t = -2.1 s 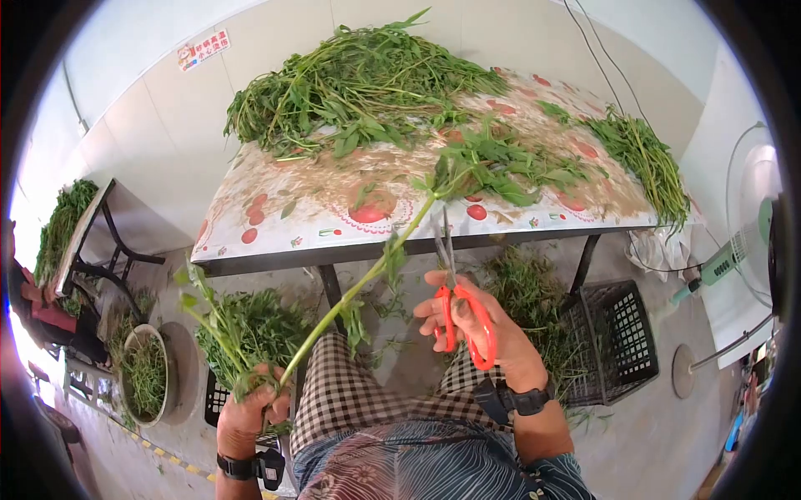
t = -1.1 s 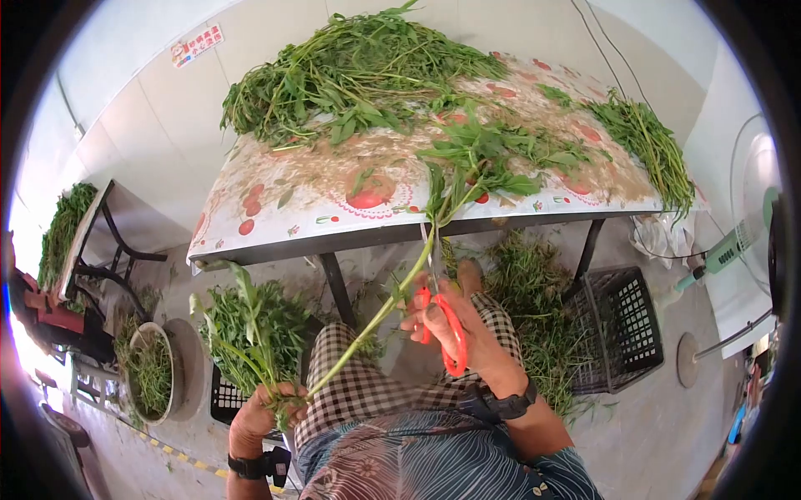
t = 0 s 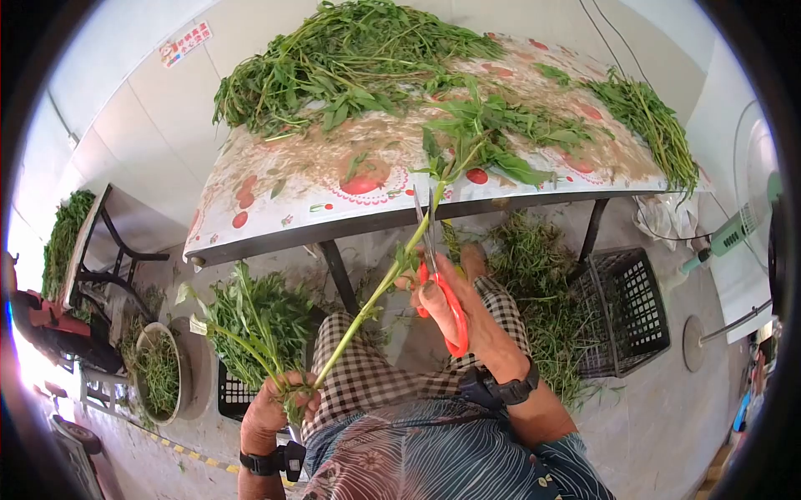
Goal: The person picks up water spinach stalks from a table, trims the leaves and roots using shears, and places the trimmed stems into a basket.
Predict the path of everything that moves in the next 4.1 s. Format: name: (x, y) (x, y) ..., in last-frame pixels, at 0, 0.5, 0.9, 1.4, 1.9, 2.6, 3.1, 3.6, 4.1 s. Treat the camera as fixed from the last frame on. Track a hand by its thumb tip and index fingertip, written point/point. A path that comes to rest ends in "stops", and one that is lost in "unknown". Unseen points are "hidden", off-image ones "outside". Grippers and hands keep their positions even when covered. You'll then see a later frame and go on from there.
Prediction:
red-handled shears: (436, 278) (445, 265) (492, 272) (465, 262) (449, 287) (437, 309) (436, 313) (425, 314) (430, 322)
bunch of water spinach stems: (372, 302) (330, 286) (281, 165) (406, 155) (395, 169) (354, 181) (378, 189) (377, 197) (372, 202)
left hand: (305, 393)/(314, 384) (270, 375)/(282, 374) (280, 199)/(301, 196) (399, 187)/(407, 191) (376, 185)/(399, 180) (344, 164)/(359, 162) (374, 183)/(385, 178) (368, 180)/(383, 178) (363, 174)/(379, 177)
right hand: (418, 285)/(411, 256) (434, 261)/(417, 259) (466, 284)/(461, 249) (425, 282)/(435, 244) (418, 310)/(420, 273) (424, 330)/(411, 294) (422, 325)/(406, 291) (410, 336)/(399, 303) (418, 336)/(404, 317)

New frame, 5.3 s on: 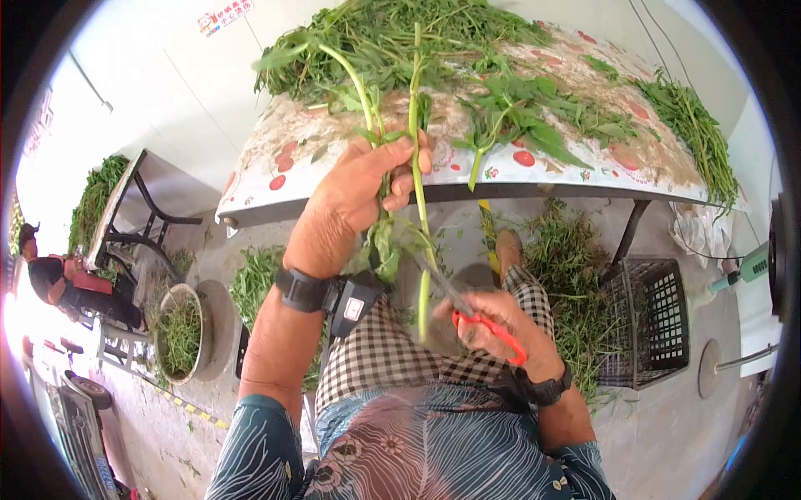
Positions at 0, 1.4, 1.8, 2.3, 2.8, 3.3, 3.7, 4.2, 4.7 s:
red-handled shears: (471, 316) (527, 306) (552, 176) (499, 177) (523, 142) (699, 101) (723, 141) (695, 140) (626, 125)
bunch of water spinach stems: (417, 175) (412, 89) (437, 112) (441, 117) (460, 95) (683, 82) (692, 122) hidden hidden
leafy water spinach top: (501, 124) (402, 68) (411, 87) (418, 104) (436, 88) (678, 65) hidden hidden hidden
left hand: (409, 138)/(425, 142) (421, 82)/(442, 84) (454, 112)/(472, 120) (472, 126)/(495, 132) (487, 102)/(518, 107) (478, 155)/(487, 141) (488, 160)/(492, 148) stops
right hand: (456, 330)/(438, 313) (507, 316)/(500, 288) (521, 170)/(523, 155) (480, 197)/(491, 155) (516, 167)/(519, 120) (700, 105)/(700, 95) (713, 134)/(722, 134) (688, 135)/(695, 131) (631, 130)/(626, 118)

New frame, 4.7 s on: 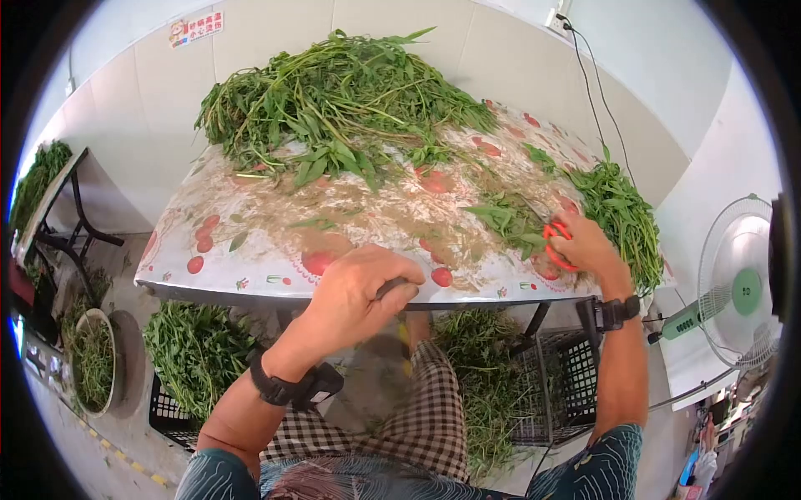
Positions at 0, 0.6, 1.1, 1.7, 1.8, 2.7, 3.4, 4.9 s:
red-handled shears: (554, 232) (505, 151) (459, 146) (536, 91) (558, 104) (694, 208) (486, 318) (386, 394)
long leafy water spinach stalk: hidden hidden (410, 126) (438, 89) (441, 93) (540, 197) (453, 237) (438, 257)
left hand: (407, 289)/(414, 277) (328, 253)/(332, 247) (326, 254)/(321, 242) (324, 251)/(323, 244) (323, 251)/(322, 245) (331, 248)/(339, 244) (407, 323)/(425, 316) (335, 369)/(337, 374)
right hand: (559, 240)/(556, 225) (496, 149)/(507, 139) (461, 144)/(458, 131) (531, 99)/(528, 74) (550, 115)/(545, 89) (676, 214)/(682, 184) (445, 346)/(463, 278) (373, 410)/(369, 380)

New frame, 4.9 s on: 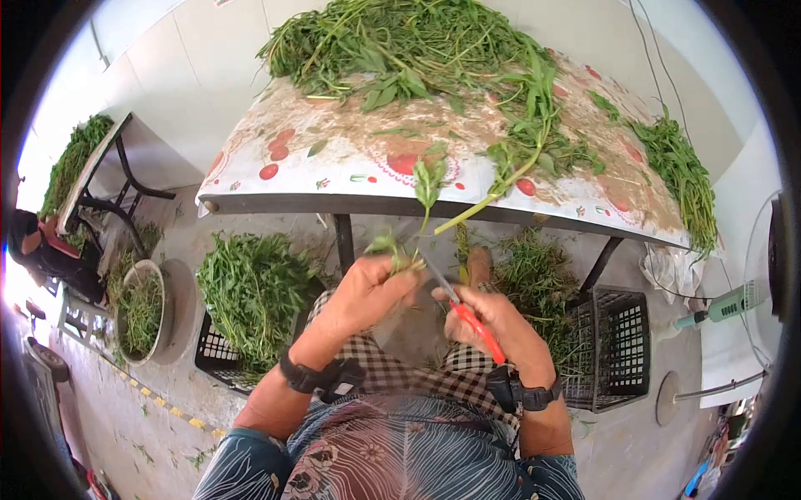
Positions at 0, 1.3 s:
red-handled shears: (462, 310) (529, 313)
long leafy water spinach stalk: (523, 165) (501, 170)
left hand: (414, 275)/(414, 284) (397, 291)/(405, 288)
right hand: (449, 324)/(444, 296) (531, 331)/(507, 302)

